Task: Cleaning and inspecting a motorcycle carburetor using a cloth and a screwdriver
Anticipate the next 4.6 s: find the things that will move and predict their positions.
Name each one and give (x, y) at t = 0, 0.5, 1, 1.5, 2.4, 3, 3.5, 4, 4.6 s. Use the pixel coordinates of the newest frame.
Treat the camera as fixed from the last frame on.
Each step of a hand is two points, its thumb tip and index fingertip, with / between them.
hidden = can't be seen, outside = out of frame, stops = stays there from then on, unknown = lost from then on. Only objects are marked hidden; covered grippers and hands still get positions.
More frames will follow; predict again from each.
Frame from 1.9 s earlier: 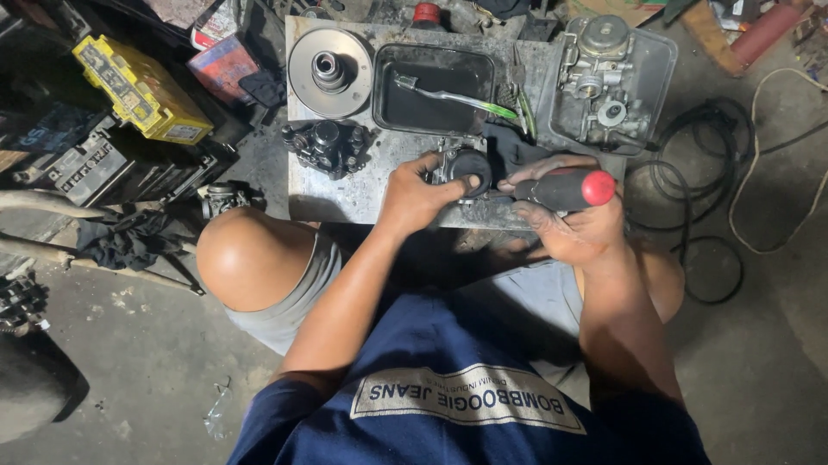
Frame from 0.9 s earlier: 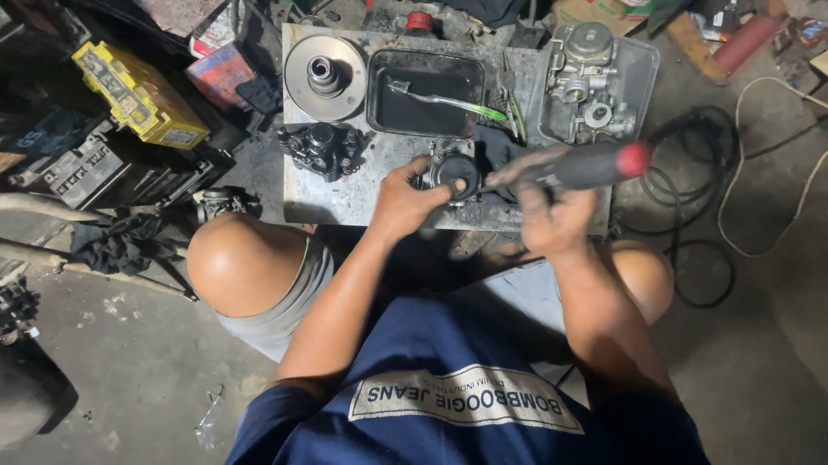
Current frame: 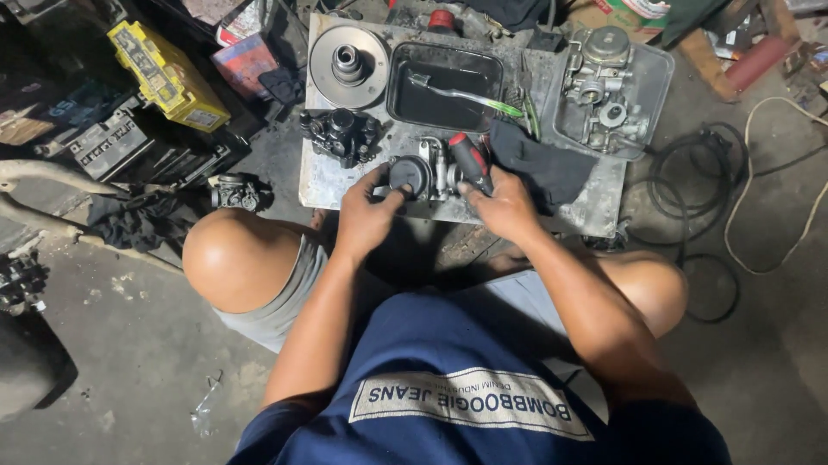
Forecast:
silver carburetor with black cap: (424, 173) (418, 172) (410, 182) (416, 191) stops
red and black screwdriver: (471, 164) (470, 163) (467, 154) (466, 147) (449, 154) stops
left hand: (404, 187)/(390, 168) (415, 183)/(386, 179) (387, 200)/(364, 185) (385, 217)/(363, 182) (393, 221)/(372, 174) (392, 222)/(369, 174) (393, 222)/(370, 176) (394, 221)/(370, 165) (391, 222)/(375, 166)
right hand: (464, 189)/(472, 184) (457, 190)/(462, 182) (479, 180)/(488, 159) (480, 173)/(493, 156) (462, 181)/(459, 168) (451, 176)/(452, 169) stops

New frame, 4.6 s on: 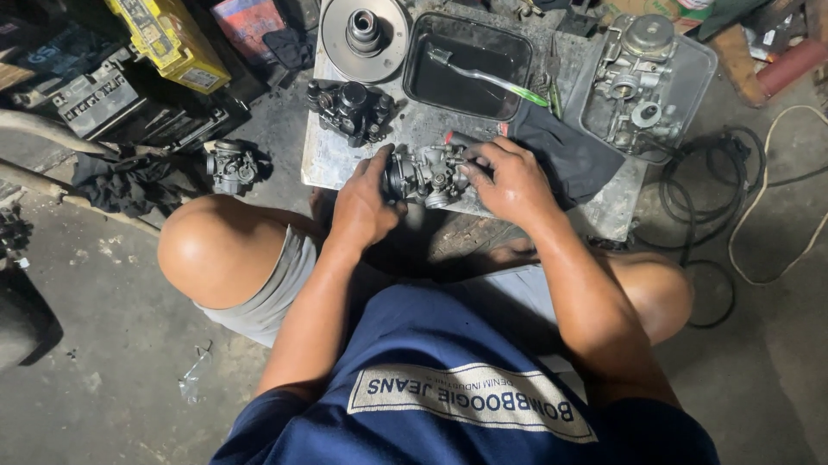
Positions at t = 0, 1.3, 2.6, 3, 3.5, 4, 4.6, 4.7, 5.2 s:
left hand: (399, 209)/(386, 147) (401, 211)/(383, 149) (405, 214)/(386, 145) (404, 208)/(388, 146) (397, 187)/(370, 134) (402, 188)/(378, 141) (407, 185)/(380, 142) (406, 185)/(381, 141) (422, 184)/(385, 140)
right hand: (467, 168)/(467, 156) (471, 174)/(466, 158) (481, 174)/(477, 154) (480, 177)/(474, 159) (479, 179)/(473, 157) (476, 182)/(475, 165) (474, 192)/(471, 157) stops

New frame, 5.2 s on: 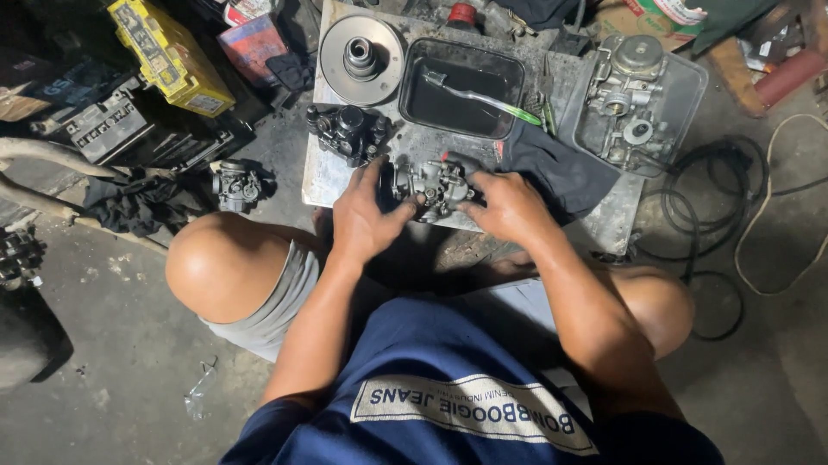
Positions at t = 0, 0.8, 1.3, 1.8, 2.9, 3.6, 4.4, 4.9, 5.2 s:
dark grey cloth: (564, 171) (564, 171) (564, 171) (564, 171) (536, 154) (520, 154) (663, 181) (510, 175) (513, 173)
left hand: (418, 202)/(381, 160) (385, 178)/(397, 167) (390, 185)/(404, 183) (393, 179)/(398, 188) (419, 213)/(391, 172) (415, 213)/(381, 174) (419, 205)/(378, 169) (419, 207)/(382, 170) (416, 211)/(384, 167)
right hand: (467, 209)/(469, 185) (455, 205)/(466, 163) (460, 199)/(472, 159) (461, 193)/(474, 156) (528, 164)/(555, 152) (540, 157)/(546, 153) (730, 204)/(742, 213) (497, 193)/(515, 187) (445, 193)/(447, 171)

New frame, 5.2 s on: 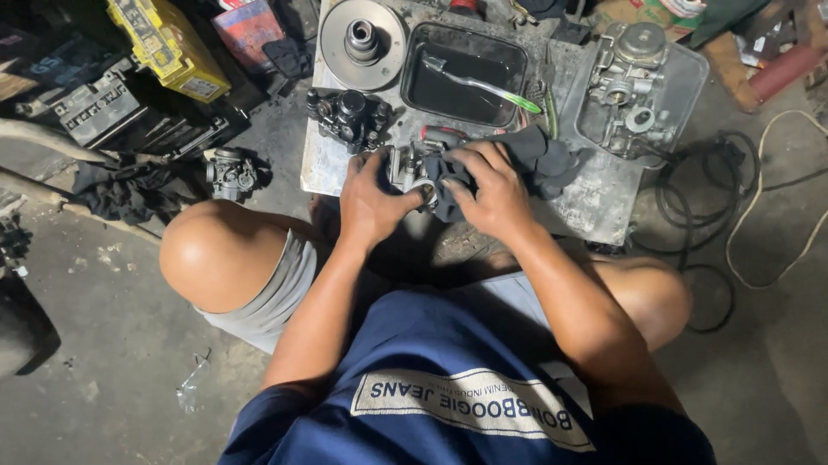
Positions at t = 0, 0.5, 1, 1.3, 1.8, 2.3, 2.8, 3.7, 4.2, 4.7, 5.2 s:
left hand: (418, 198)/(385, 154) (419, 197)/(385, 154) (421, 193)/(384, 151) (419, 190)/(385, 151) (419, 188)/(386, 151) (420, 187)/(386, 150) (422, 189)/(386, 151) (422, 188)/(386, 148) (423, 179)/(384, 142) stops
right hand: (448, 180)/(451, 157) (445, 177)/(455, 155) (446, 156)/(458, 148) (463, 158)/(463, 141) (449, 181)/(448, 174) (445, 178)/(446, 153) (441, 161)/(439, 158) (447, 176)/(445, 173) (460, 155)/(460, 148) (454, 165)/(455, 158) (461, 147)/(464, 141)

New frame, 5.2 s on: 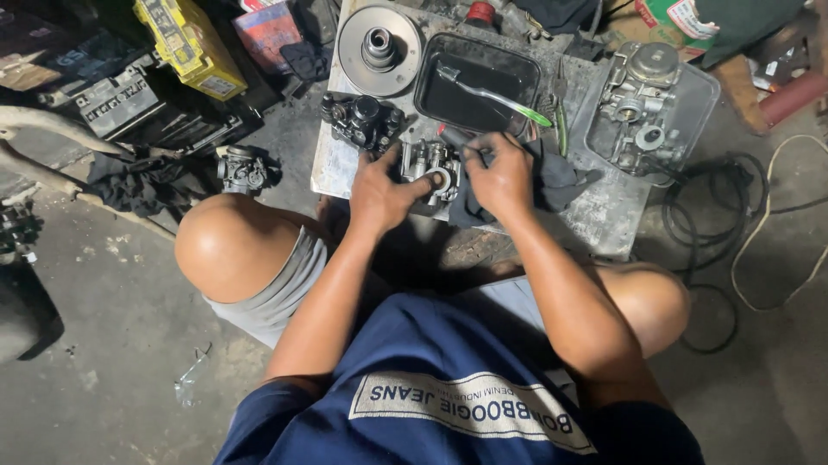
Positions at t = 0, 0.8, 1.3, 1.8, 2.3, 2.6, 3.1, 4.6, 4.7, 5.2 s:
right hand: (471, 156)/(474, 150) (456, 193)/(460, 191) (458, 195)/(460, 189) (465, 170)/(466, 166) (457, 164)/(458, 160) (461, 156)/(464, 152) (460, 178)/(464, 167) (468, 161)/(472, 155) (472, 168)/(475, 160) (466, 194)/(464, 180)

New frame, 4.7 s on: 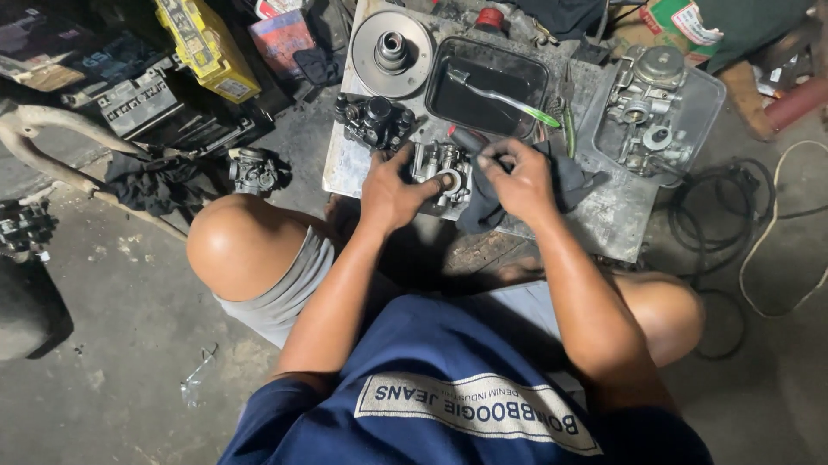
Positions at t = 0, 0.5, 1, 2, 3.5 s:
silver carburetor with black cap: (441, 173) (442, 174) (443, 171) (442, 171) (363, 184)
dark grey cloth: (554, 182) (550, 176) (549, 177) (552, 176) (526, 182)
left hand: (445, 183)/(409, 149) (443, 184)/(410, 149) (445, 179)/(409, 148) (440, 183)/(409, 148) (351, 185)/(325, 155)
right hand: (481, 167)/(484, 159) (476, 192)/(474, 178) (474, 175)/(474, 166) (471, 166)/(476, 159) (400, 221)/(393, 183)

